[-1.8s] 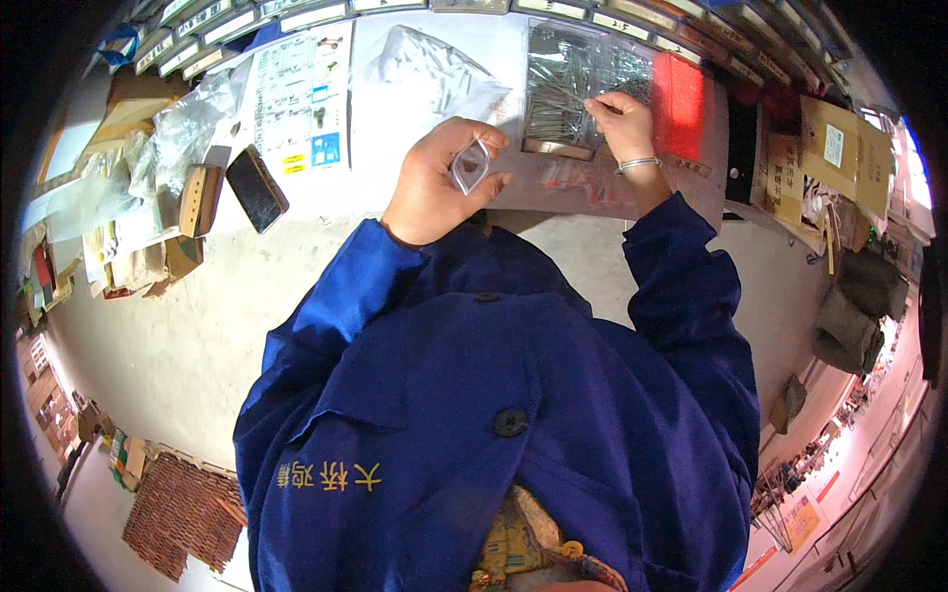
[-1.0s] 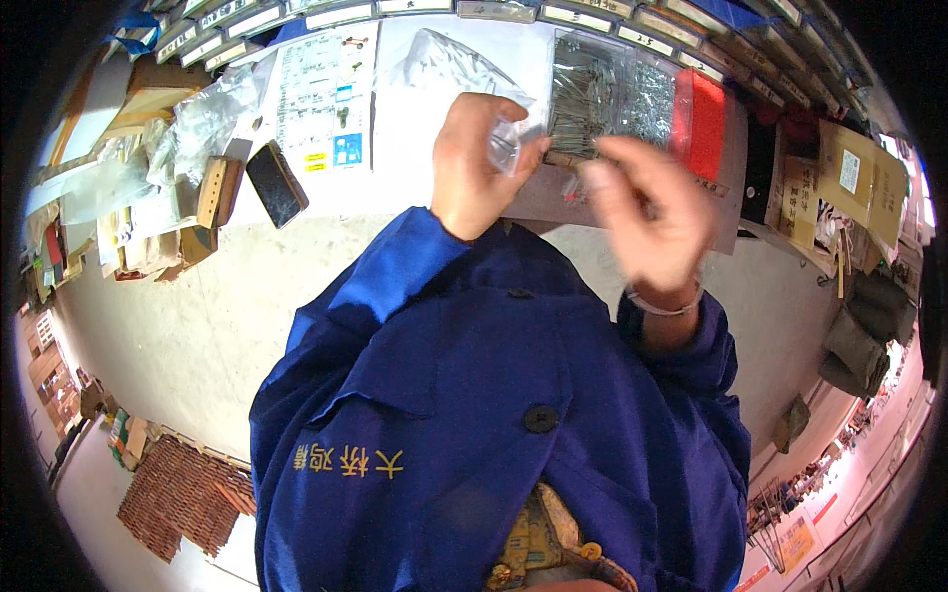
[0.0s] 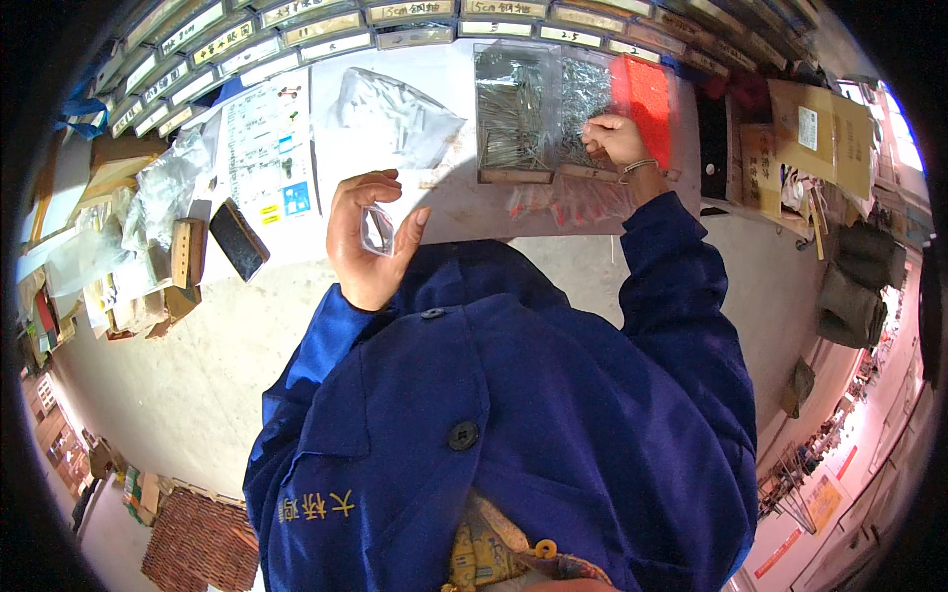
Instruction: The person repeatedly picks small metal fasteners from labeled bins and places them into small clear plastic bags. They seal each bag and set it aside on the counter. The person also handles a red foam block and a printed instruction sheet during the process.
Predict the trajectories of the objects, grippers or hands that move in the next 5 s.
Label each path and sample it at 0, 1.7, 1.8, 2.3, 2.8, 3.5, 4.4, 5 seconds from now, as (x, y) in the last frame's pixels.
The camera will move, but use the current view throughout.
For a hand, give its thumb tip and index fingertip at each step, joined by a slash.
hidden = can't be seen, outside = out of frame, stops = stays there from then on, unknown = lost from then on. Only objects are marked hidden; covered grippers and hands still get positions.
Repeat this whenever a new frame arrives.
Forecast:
small clear zip bag: (376, 229) hidden (383, 228) (387, 224) (393, 226) (424, 220) (422, 206) (437, 204)
pinch of short metal pins: hidden hidden hidden (589, 143) (575, 145) (501, 176) (454, 207) hidden
right hand: (582, 127)/(581, 130) (570, 134)/(578, 135) (569, 133)/(576, 135) (585, 130)/(585, 134) (599, 122)/(568, 121) (554, 130)/(482, 139) (509, 125)/(430, 168) (438, 134)/(415, 175)

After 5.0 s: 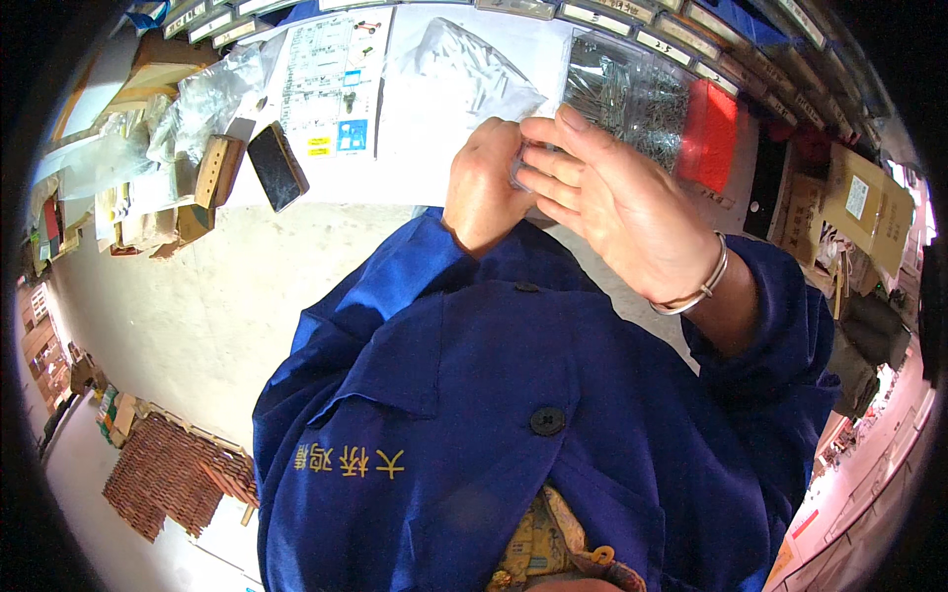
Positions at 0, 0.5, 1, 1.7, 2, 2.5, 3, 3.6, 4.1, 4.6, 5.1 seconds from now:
small clear zip bag: (518, 172) (506, 189) (493, 191) (481, 201) (483, 203) (475, 201) (484, 197) (484, 198) (485, 202) (490, 202) (509, 194)
pinch of small red plastic pieces: hidden hidden hidden hidden (717, 167) (714, 168) (714, 170) (710, 162) (706, 155) (679, 164) (548, 199)
left hand: (537, 174)/(530, 147) (550, 203)/(536, 181) (539, 200)/(523, 177) (527, 205)/(510, 185) (527, 209)/(512, 188) (520, 207)/(506, 188) (528, 206)/(513, 185) (529, 204)/(514, 184) (527, 207)/(512, 187) (528, 206)/(516, 183) (526, 196)/(524, 170)
right hand: (584, 103)/(518, 136) (742, 153)/(741, 156) (699, 165)/(703, 163) (729, 165)/(723, 155) (735, 165)/(727, 152) (727, 163)/(724, 149) (729, 160)/(726, 153) (724, 164)/(721, 159) (726, 160)/(713, 140) (712, 158)/(679, 133) (613, 156)/(532, 179)

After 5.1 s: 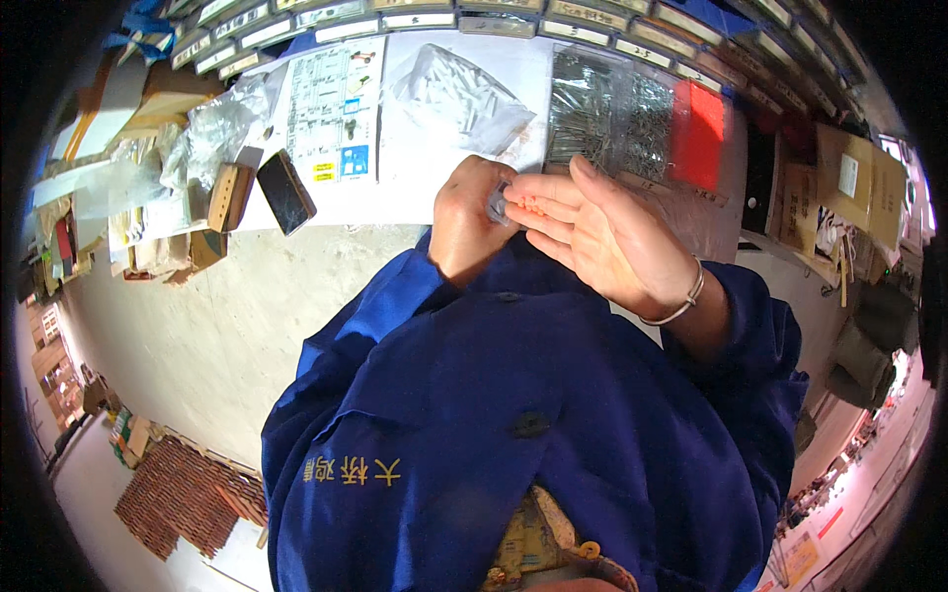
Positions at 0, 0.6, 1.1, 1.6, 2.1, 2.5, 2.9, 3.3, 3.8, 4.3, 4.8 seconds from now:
small clear zip bag: (499, 206) (491, 183) (514, 122) (514, 122) (502, 185) (510, 202) (494, 176) (497, 175) (494, 178) (493, 177) (484, 181)
left hand: (516, 206)/(511, 181) (531, 212)/(544, 173) (480, 126)/(493, 108) (498, 109)/(500, 106) (490, 176)/(489, 178) (482, 173)/(491, 177) (459, 165)/(472, 166) (489, 202)/(484, 187) (488, 202)/(480, 185) (484, 197)/(476, 183) (489, 201)/(478, 176)
right hand: (585, 156)/(517, 188) (535, 172)/(509, 142) (542, 108)/(532, 109) (540, 114)/(533, 113) (523, 177)/(525, 175) (549, 174)/(545, 174) (526, 187)/(518, 190) (538, 182)/(525, 184) (531, 195)/(520, 195) (530, 195)/(518, 192) (524, 201)/(519, 195)

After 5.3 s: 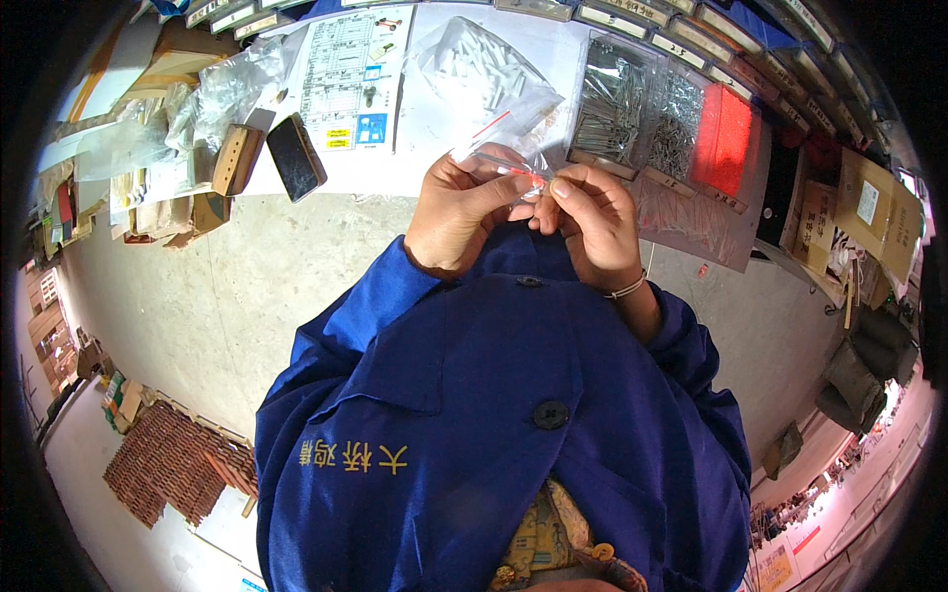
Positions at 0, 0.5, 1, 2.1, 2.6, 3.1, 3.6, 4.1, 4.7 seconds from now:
small clear zip bag: (507, 158) (510, 160) (504, 164) (500, 168) (497, 177) (486, 187) (482, 180) (527, 145) (548, 135)
left hand: (522, 181)/(524, 165) (510, 175)/(519, 161) (513, 190)/(517, 161) (493, 191)/(491, 172) (493, 200)/(487, 188) (469, 190)/(469, 187) (471, 180)/(484, 174) (519, 169)/(506, 115) (545, 159)/(538, 140)
right hand: (561, 184)/(546, 182) (565, 182)/(551, 182) (544, 194)/(538, 194) (547, 186)/(543, 185) (540, 188)/(536, 199) (542, 187)/(534, 203) (525, 202)/(517, 178) (562, 174)/(558, 160) (592, 158)/(582, 148)

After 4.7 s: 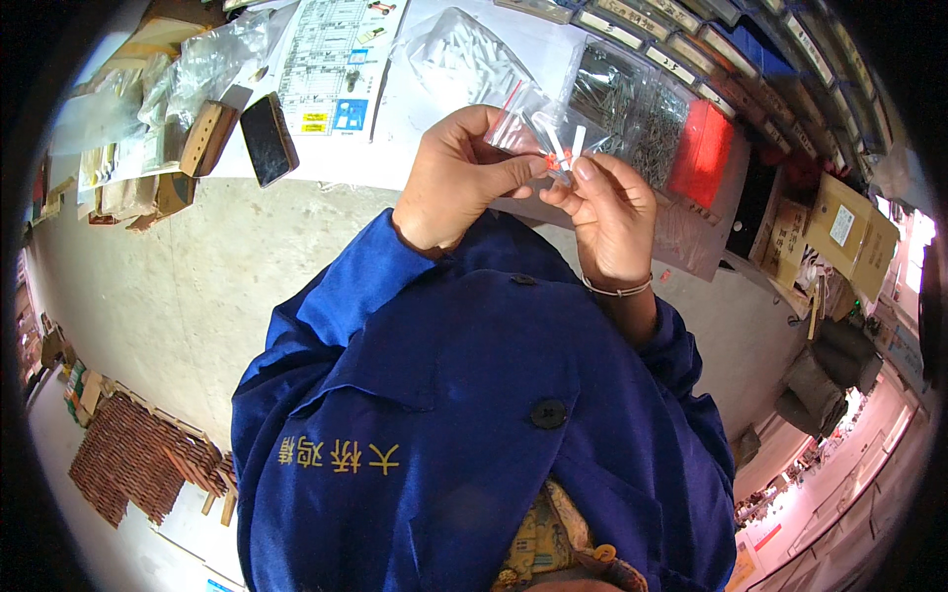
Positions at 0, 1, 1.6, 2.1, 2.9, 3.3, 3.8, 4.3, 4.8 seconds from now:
small clear zip bag: (542, 136) (533, 132) (536, 141) (384, 210) (341, 207) (343, 209) (396, 171) (444, 140) (486, 118)
large clear bag of white tubes: (468, 61) (468, 61) (468, 61) (468, 61) (464, 29) (521, 99) (506, 91) (439, 118) (428, 99)
left hand: (537, 161)/(532, 141) (533, 160)/(526, 128) (506, 148)/(506, 137) (363, 208)/(363, 192) (335, 205)/(336, 200) (343, 200)/(349, 198) (539, 171)/(532, 124) (390, 155)/(385, 145) (495, 122)/(484, 111)
right hand: (584, 164)/(575, 152) (576, 166)/(571, 154) (558, 173)/(554, 158) (513, 150)/(515, 138) (461, 8)/(479, 22) (565, 151)/(563, 156) (607, 177)/(616, 178) (591, 168)/(599, 180) (584, 136)/(588, 153)

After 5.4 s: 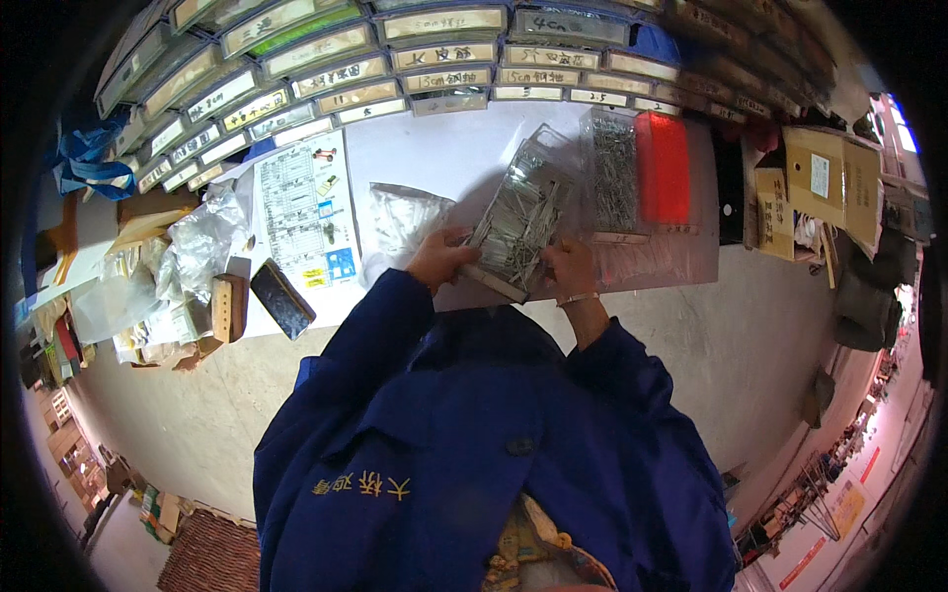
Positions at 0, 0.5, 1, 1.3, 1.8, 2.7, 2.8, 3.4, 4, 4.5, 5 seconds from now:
small clear zip bag: hidden hidden hidden hidden hidden hidden hidden (273, 286) (418, 305) (521, 291) (509, 283)
clear drawer of long metal rods: (521, 215) (401, 255) (270, 225) (265, 209) (258, 206) (255, 191) (254, 192) (250, 182) (260, 164) stops
empty red-striped zip bag: hidden hidden hidden hidden hidden hidden hidden hidden (537, 248) (623, 285) (644, 292)
left hand: (476, 252)/(477, 240) (394, 318)/(382, 289) (277, 280)/(280, 267) (268, 259)/(272, 247) (260, 257)/(264, 242) (261, 223)/(261, 226) (260, 222)/(259, 228) (270, 288)/(270, 277) (403, 298)/(406, 291) (529, 288)/(530, 282) (517, 290)/(525, 282)
right hand: (544, 252)/(554, 261) (456, 269)/(467, 272) (313, 228)/(321, 225) (303, 214)/(312, 212) (297, 215)/(306, 213) (296, 169)/(300, 170) (295, 163)/(300, 165) (287, 196)/(286, 209) (560, 261)/(561, 249) (558, 269)/(567, 267) (580, 262)/(594, 250)

